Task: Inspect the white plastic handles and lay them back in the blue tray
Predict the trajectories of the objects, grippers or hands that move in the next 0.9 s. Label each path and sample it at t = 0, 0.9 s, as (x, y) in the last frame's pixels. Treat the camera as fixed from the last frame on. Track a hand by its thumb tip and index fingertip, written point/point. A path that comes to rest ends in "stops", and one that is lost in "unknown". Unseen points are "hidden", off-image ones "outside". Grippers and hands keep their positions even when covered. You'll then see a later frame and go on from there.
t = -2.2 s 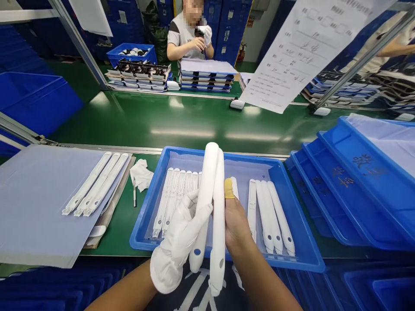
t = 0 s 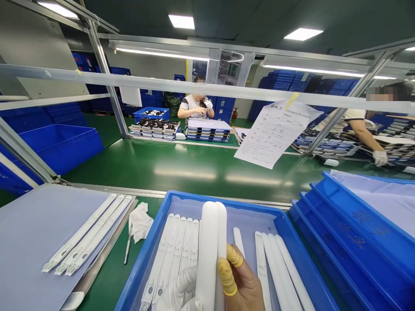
white plastic handle: (222, 263) (215, 271)
right hand: (220, 254)/(213, 241) (208, 259)/(215, 225)

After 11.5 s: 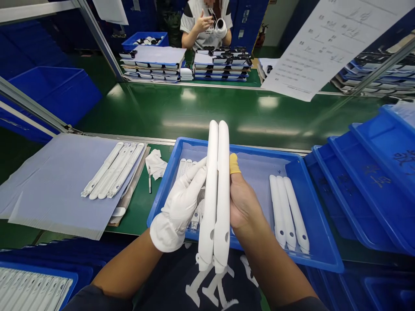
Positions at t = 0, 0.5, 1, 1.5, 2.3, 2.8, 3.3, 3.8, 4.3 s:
white plastic handle: (209, 194) (211, 204) (218, 198) (221, 200) (228, 205) (231, 207) (235, 224) (222, 197) (228, 192)
white plastic handle: (222, 197) (226, 204) (235, 198) (237, 201) (246, 206) (251, 209) (275, 215) (238, 204) (244, 198)
left hand: (209, 167)/(214, 155) (220, 194)/(219, 167) (225, 215)/(222, 189) (220, 212)/(226, 188) unknown
right hand: (229, 151)/(212, 164) (234, 159)/(213, 178) (242, 179)/(226, 172) (241, 186)/(231, 175) unknown

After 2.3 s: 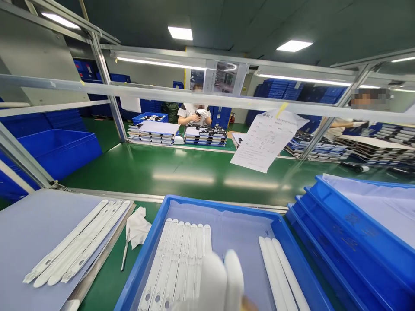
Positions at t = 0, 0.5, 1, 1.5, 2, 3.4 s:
white plastic handle: (203, 283) (208, 287) outside (200, 271) (207, 263) (202, 262)
white plastic handle: (217, 283) (222, 286) (243, 293) (211, 281) (218, 272) (230, 273)

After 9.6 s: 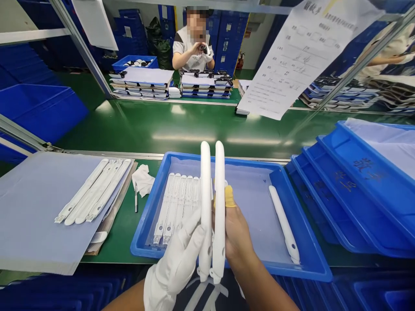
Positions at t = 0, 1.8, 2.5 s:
white plastic handle: (206, 210) (214, 209) (225, 203)
white plastic handle: (219, 212) (228, 211) (238, 208)
left hand: (208, 222)/(214, 208) (210, 225)/(218, 213) (221, 205)/(227, 192)
right hand: (225, 181)/(214, 201) (231, 203)/(223, 191) (235, 191)/(234, 173)

